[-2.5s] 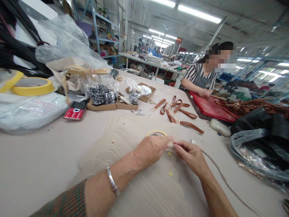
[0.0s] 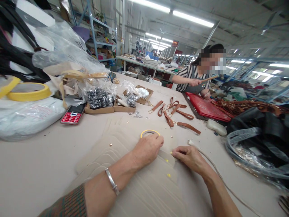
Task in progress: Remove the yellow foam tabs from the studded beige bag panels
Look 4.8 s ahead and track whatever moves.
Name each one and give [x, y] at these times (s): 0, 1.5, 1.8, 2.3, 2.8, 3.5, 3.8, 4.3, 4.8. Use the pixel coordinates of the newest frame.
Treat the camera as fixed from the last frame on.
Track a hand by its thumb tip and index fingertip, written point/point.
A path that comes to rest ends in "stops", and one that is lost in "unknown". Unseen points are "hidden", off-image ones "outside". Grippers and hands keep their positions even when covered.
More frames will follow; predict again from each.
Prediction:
thin yellow tape roll: [150, 138] [156, 141] [156, 140] [150, 138] [149, 138] [149, 137] [150, 132] [142, 131] [145, 133]
studded beige bag panel: hidden hidden hidden [143, 135] [143, 135] [143, 135] [142, 138] [136, 141] [136, 144]
small yellow tab: [172, 153] hidden hidden [167, 163] stops
small yellow tab: hidden [168, 145] [170, 143] [173, 140] [173, 140] [173, 139] [171, 141] [163, 152] [163, 152]
left hand: [159, 144]/[160, 145] [166, 147]/[167, 148] [166, 146]/[165, 148] [157, 145]/[159, 147] [156, 145]/[158, 146] [158, 143]/[159, 145] [158, 137]/[159, 137] [149, 134]/[152, 133] [154, 139]/[157, 138]
right hand: [173, 151]/[172, 156] [172, 148]/[168, 149] [169, 144]/[169, 148] [174, 138]/[174, 141] [173, 139]/[174, 141] [176, 139]/[178, 137] [175, 140]/[175, 145] [171, 149]/[167, 146] [173, 141]/[171, 139]

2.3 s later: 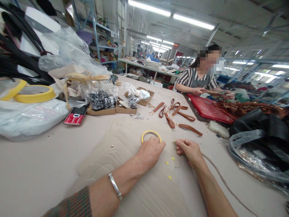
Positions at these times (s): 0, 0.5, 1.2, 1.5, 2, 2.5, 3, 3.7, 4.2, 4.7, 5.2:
thin yellow tape roll: [151, 139] [150, 139] [150, 138] [151, 134] [143, 132] [147, 134] [154, 139] [154, 140] [150, 137] [149, 136] [155, 138]
studded beige bag panel: [144, 137] [144, 137] [145, 137] [144, 139] [137, 142] [137, 145] [137, 145] [137, 145] [137, 145] [137, 145] hidden
studded beige bag panel: hidden hidden hidden hidden hidden [143, 137] [143, 137] [143, 137] [143, 137] [141, 138] [138, 144]
small yellow tab: [174, 142] [174, 141] [174, 141] [172, 143] [164, 154] [164, 154] [164, 154] [164, 154] [164, 154] [164, 154] hidden
small yellow tab: hidden hidden hidden hidden hidden hidden [163, 142] hidden hidden [170, 146] [164, 155]
left hand: [158, 147]/[161, 148] [157, 147]/[160, 148] [160, 144]/[161, 147] [159, 138]/[161, 138] [151, 136]/[153, 135] [156, 140]/[158, 139] [162, 146]/[167, 136] [164, 144]/[163, 146] [156, 144]/[159, 145] [158, 143]/[159, 145] [161, 142]/[166, 142]
right hand: [175, 140]/[176, 143] [174, 141]/[176, 142] [178, 141]/[179, 139] [176, 142]/[177, 147] [172, 151]/[168, 148] [175, 143]/[172, 141] [168, 145]/[164, 144] [172, 142]/[173, 145] [169, 146]/[170, 149] [171, 147]/[171, 151] [170, 152]/[173, 160]

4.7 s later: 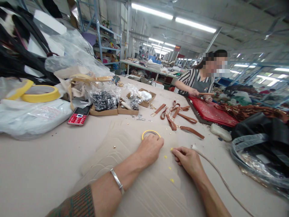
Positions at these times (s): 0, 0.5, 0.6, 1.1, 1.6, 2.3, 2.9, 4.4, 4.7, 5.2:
thin yellow tape roll: [151, 138] [157, 140] [158, 141] [160, 140] [157, 141] [151, 138] [150, 138] [146, 137] [154, 136] [157, 138]
studded beige bag panel: [144, 140] [140, 146] [140, 146] [140, 146] [140, 146] [140, 146] [140, 146] hidden hidden hidden
small yellow tab: [172, 149] [166, 157] [166, 157] [166, 157] [166, 157] [166, 157] [166, 157] hidden hidden hidden
small yellow tab: hidden hidden hidden [169, 143] hidden hidden hidden [169, 163] stops
left hand: [160, 145]/[161, 147] [163, 144]/[168, 144] [165, 145]/[172, 141] [167, 148]/[173, 139] [167, 146]/[167, 150] [159, 146]/[160, 148] [159, 145]/[159, 146] [150, 143]/[154, 143] [160, 143]/[165, 140] [162, 146]/[168, 139]
right hand: [173, 149]/[173, 153] [172, 155]/[175, 163] [175, 151]/[176, 157] [173, 148]/[168, 149] [170, 146]/[170, 150] [173, 142]/[173, 146] [173, 142]/[172, 146] [170, 146]/[167, 146] [170, 144]/[166, 140] [168, 146]/[164, 145]

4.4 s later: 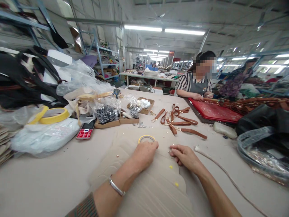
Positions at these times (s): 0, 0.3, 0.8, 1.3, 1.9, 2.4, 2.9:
thin yellow tape roll: [147, 143] [154, 141] [157, 143] [152, 143] [152, 145] [151, 144] [148, 143]
small yellow tab: hidden hidden [166, 146] [170, 148] [174, 149] [171, 150] [168, 150]
left hand: [152, 148]/[156, 148] [160, 147]/[164, 144] [162, 150]/[167, 143] [161, 147]/[161, 151] [160, 150]/[161, 151] [159, 151]/[161, 154] [157, 150]/[157, 154]
right hand: [171, 149]/[169, 149] [170, 147]/[166, 144] [168, 149]/[164, 148] [168, 148]/[165, 150] [172, 148]/[174, 152] [169, 151]/[169, 155] [171, 153]/[170, 154]

